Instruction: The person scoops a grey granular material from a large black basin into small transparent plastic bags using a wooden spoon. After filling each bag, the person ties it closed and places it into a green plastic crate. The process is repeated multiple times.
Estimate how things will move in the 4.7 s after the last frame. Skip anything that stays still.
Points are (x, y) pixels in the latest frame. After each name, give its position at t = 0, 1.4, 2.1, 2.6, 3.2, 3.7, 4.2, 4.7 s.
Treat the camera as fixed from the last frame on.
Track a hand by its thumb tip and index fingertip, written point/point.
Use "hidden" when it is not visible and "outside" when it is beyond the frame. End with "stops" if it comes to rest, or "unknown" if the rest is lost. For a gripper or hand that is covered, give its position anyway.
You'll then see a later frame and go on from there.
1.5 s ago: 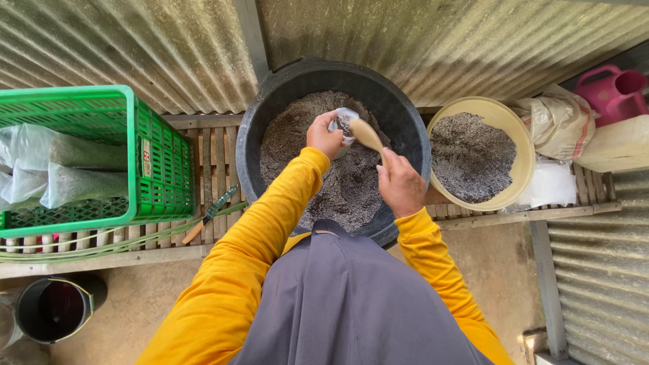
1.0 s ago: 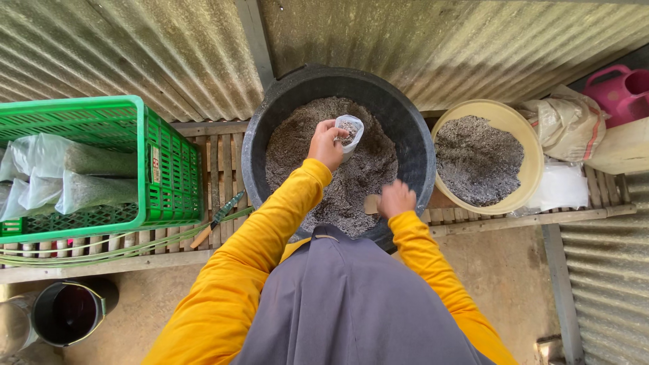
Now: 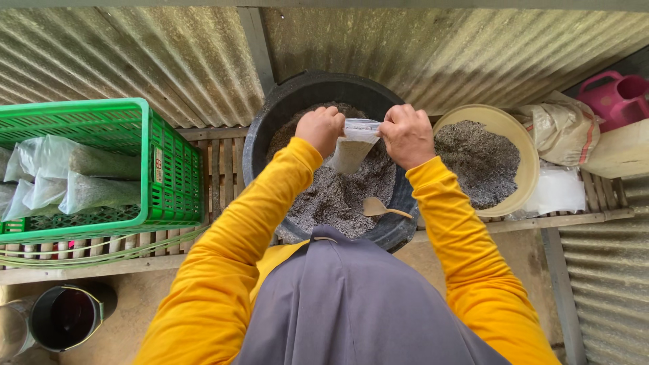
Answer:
small transparent plastic bag: (354, 144) (358, 161) (351, 154) stops
left hand: (343, 131)/(340, 124) (347, 146)/(349, 143) (343, 136)/(343, 135) (343, 156)/(340, 139) (351, 153)/(349, 147) (338, 150)/(332, 144) (350, 169)/(340, 137) (341, 157)/(342, 152)
right hand: (379, 131)/(385, 130) (370, 153)/(378, 145) (360, 146)/(372, 146) (372, 141)/(377, 137) (368, 152)/(366, 140) (369, 147)/(373, 139) (373, 151)/(374, 145) (369, 151)/(366, 145)

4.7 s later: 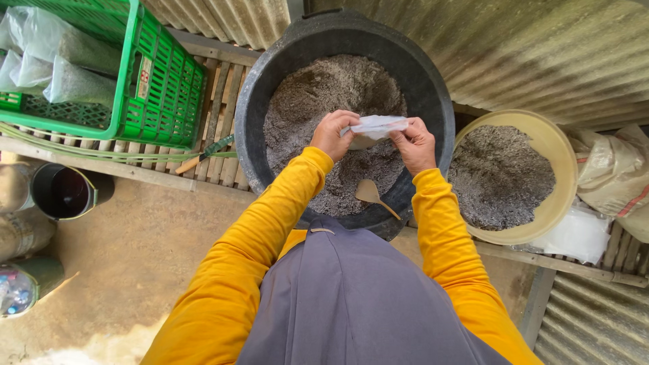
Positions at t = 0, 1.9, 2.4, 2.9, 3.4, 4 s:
small transparent plastic bag: (372, 130) (25, 73) (33, 66) (108, 80) (112, 74) (104, 72)
left hand: (356, 131)/(359, 125) outside (24, 66)/outside (92, 91)/(96, 92) (110, 89)/(113, 88) (105, 87)/(106, 85)

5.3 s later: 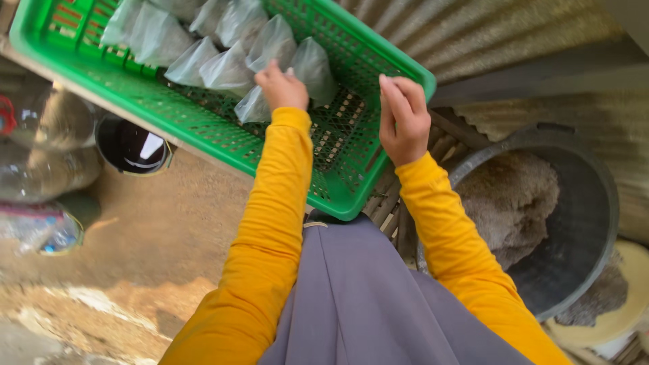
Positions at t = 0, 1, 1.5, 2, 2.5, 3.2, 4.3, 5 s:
small transparent plastic bag: hidden hidden hidden hidden hidden hidden outside (554, 279)
left hand: (290, 71)/(274, 60) (496, 264)/(519, 238) (481, 281)/(503, 254) (540, 346)/(578, 335) outside outside outside (518, 252)/(521, 254)
right hand: (384, 96)/(382, 81) (524, 324)/(533, 317) (515, 332)/(530, 327) outside outside (596, 361)/(610, 359) outside (546, 276)/(545, 270)

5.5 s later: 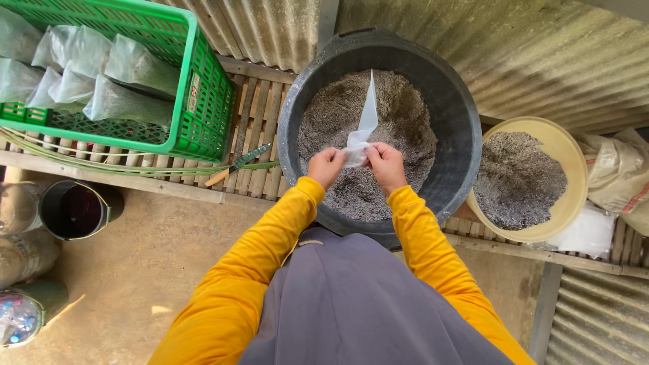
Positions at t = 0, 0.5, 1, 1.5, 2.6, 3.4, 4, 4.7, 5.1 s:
wooden spoon: (446, 204) (446, 204) (446, 204) (446, 204) (446, 204) (446, 204) (446, 204) (408, 178) (412, 173)
small transparent plastic bag: (362, 130) (365, 156) (348, 138) (353, 158) (357, 165) (366, 144) (364, 156) (353, 144) (352, 140)
left hand: (345, 155)/(343, 158) (352, 147)/(357, 151) (355, 156)/(357, 159) (347, 159)/(346, 156) (346, 164)/(352, 153) (359, 163)/(365, 159) (354, 162)/(358, 149) (351, 159)/(350, 140) (345, 155)/(347, 137)
right hand: (366, 148)/(360, 151) (381, 151)/(376, 154) (370, 160)/(366, 160) (366, 169)/(365, 162) (368, 164)/(361, 155) (370, 172)/(361, 158) (395, 177)/(402, 165) (410, 186)/(414, 194) (416, 181)/(419, 183)

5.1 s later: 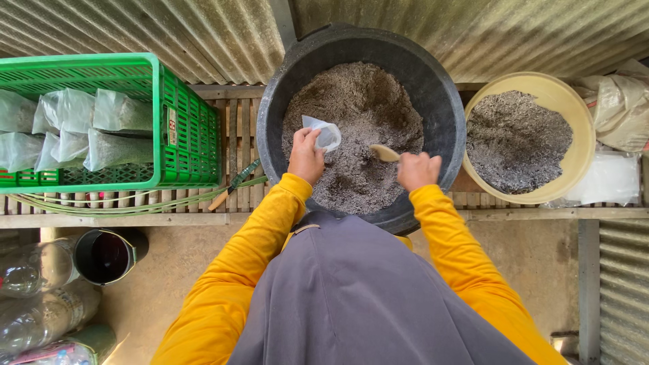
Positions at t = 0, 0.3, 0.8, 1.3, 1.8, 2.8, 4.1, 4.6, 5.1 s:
wooden spoon: (391, 155) (383, 107) (356, 81) (373, 112) (390, 146) (370, 140) (397, 127) (382, 117) (387, 152)
small transparent plastic bag: (323, 134) (325, 137) (317, 145) (329, 129) (349, 133) (341, 133) (353, 121) (359, 121) (352, 121)
left hand: (320, 150)/(318, 131) (319, 148)/(317, 133) (311, 160)/(308, 143) (325, 145)/(324, 129) (342, 144)/(344, 129) (350, 143)/(349, 128) (345, 133)/(345, 116) (354, 130)/(352, 115) (345, 133)/(343, 115)
right hand: (399, 163)/(403, 163) (399, 111)/(394, 105) (370, 91)/(366, 85) (387, 158)/(385, 148) (396, 157)/(398, 152) (378, 164)/(382, 143) (404, 147)/(398, 135) (388, 149)/(396, 128) (392, 158)/(394, 155)

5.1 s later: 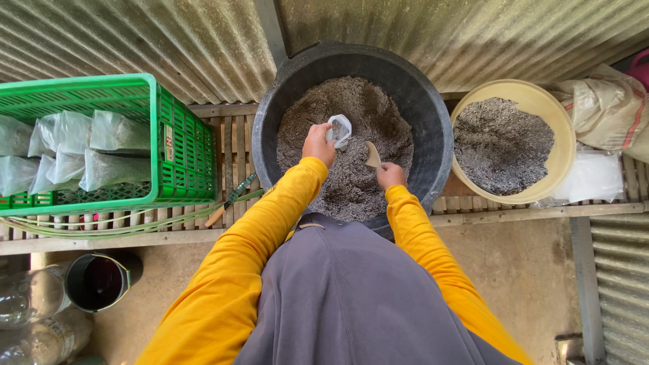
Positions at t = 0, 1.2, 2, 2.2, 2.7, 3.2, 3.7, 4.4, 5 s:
wooden spoon: (374, 158) (392, 156) (386, 149) (370, 141) (375, 139) (368, 137) (389, 160) (381, 144) (395, 155)
left hand: (332, 141)/(330, 125) (342, 143)/(340, 127) (345, 143)/(341, 127) (347, 143)/(342, 126) (345, 143)/(341, 126) (346, 143)/(342, 128) (334, 140)/(334, 124) (342, 142)/(339, 125) (339, 143)/(337, 128)
right hand: (379, 164)/(381, 162) (393, 169)/(397, 162) (395, 169)/(391, 158) (376, 163)/(379, 148) (382, 157)/(379, 148) (377, 164)/(382, 145) (389, 170)/(394, 164) (390, 167)/(388, 155) (394, 173)/(401, 164)

